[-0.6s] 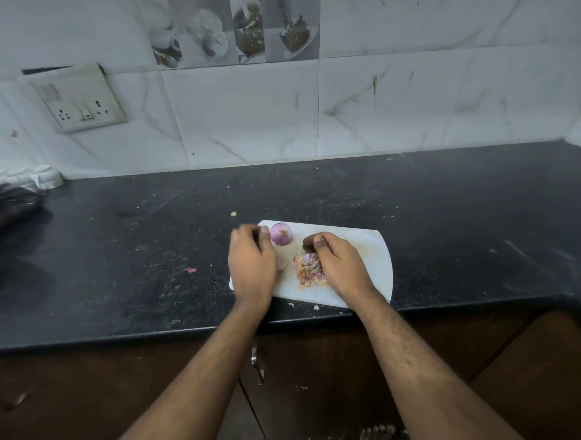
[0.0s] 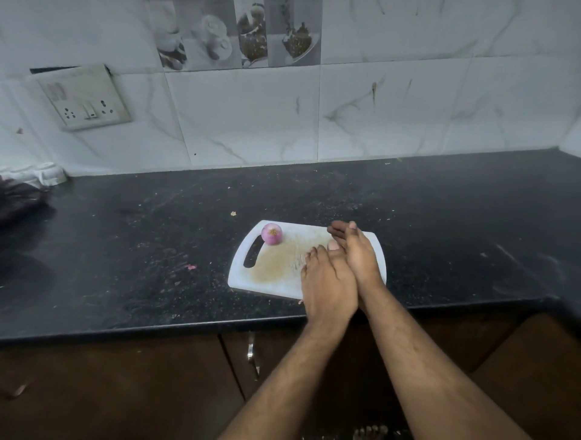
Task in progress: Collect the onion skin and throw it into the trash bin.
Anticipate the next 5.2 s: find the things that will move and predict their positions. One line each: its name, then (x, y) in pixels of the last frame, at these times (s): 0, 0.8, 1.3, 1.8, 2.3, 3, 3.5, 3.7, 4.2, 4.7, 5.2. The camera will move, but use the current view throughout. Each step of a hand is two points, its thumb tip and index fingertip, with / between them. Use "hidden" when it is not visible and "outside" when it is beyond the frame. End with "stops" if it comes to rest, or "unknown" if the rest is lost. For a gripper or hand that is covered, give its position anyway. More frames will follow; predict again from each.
pile of onion skins: (310, 270) (314, 271) (325, 300) (375, 262) (394, 261) (404, 286) outside outside outside outside hidden
left hand: (331, 244)/(333, 248) (275, 224)/(307, 228) (300, 224)/(321, 236) (359, 279)/(356, 259) (320, 256)/(304, 245) (351, 276)/(381, 267) outside/(291, 414) outside outside outside outside
right hand: (351, 224)/(331, 225) (304, 264)/(309, 251) (324, 298)/(327, 299) (378, 265)/(369, 266) (398, 249)/(384, 257) (414, 270)/(409, 272) outside outside outside outside outside

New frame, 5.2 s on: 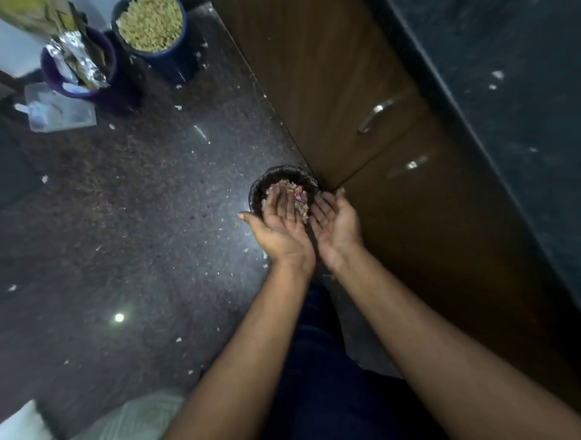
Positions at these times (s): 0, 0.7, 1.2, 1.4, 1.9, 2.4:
left hand: (240, 213)/(278, 188) outside outside outside outside outside
right hand: (338, 190)/(316, 191) outside outside outside outside outside

